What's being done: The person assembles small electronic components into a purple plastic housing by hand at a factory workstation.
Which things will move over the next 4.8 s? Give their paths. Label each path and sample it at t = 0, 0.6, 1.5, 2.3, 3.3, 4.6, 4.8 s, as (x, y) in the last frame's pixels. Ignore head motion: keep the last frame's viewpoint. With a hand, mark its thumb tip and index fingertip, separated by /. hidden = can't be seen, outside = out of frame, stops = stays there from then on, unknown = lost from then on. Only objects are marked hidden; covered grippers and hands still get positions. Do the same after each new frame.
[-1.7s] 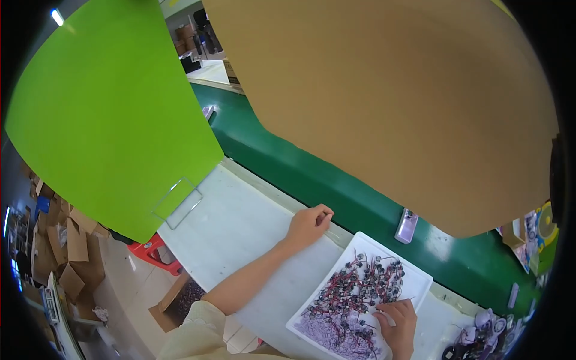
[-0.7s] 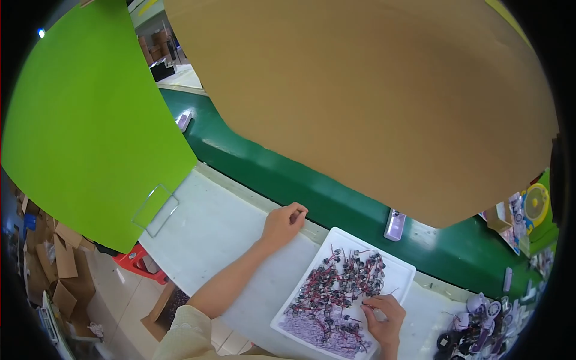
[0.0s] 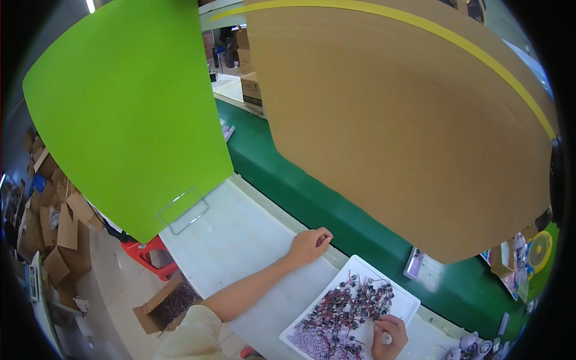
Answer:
purple plastic housing: (227, 132) (227, 132) (227, 132) (227, 132) (279, 180) (290, 261) (279, 262)
small wired electronic component: (376, 322) (383, 324) (384, 329) (370, 335) (372, 336) (342, 305) (322, 272)
left hand: (329, 239)/(327, 238) (330, 239)/(329, 238) (328, 239)/(327, 238) (282, 181)/(281, 176) (265, 195)/(264, 192) (294, 274)/(283, 250) (291, 281)/(277, 262)
right hand: (380, 325)/(380, 321) (386, 324)/(388, 321) (385, 331)/(386, 328) (370, 335)/(377, 332) (370, 338)/(376, 337) (342, 309)/(344, 303) (324, 276)/(325, 271)

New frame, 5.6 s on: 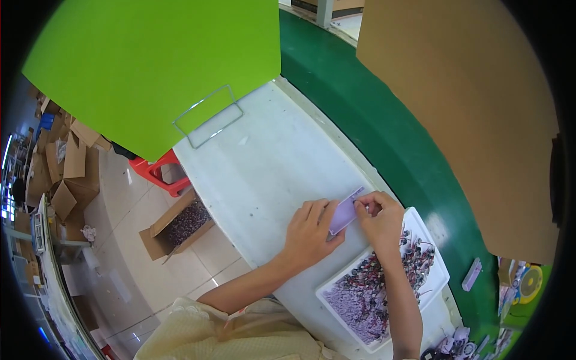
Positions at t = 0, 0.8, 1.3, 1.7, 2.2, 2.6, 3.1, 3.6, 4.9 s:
purple plastic housing: (345, 211) (356, 216) (441, 225) (449, 183) (473, 199) stops
left hand: (338, 227)/(336, 202) (337, 228)/(336, 203) (355, 202)/(350, 182) (407, 173)/(399, 156) (390, 152)/(385, 149) (399, 159)/(394, 161) (399, 162)/(392, 164) stops
right hand: (359, 205)/(362, 204) (356, 210)/(358, 202) (429, 286)/(436, 278) (426, 305)/(430, 301) (404, 293)/(411, 287) (408, 300)/(414, 293) (408, 304)/(412, 298) (417, 300)/(422, 295) (411, 297)/(413, 291)

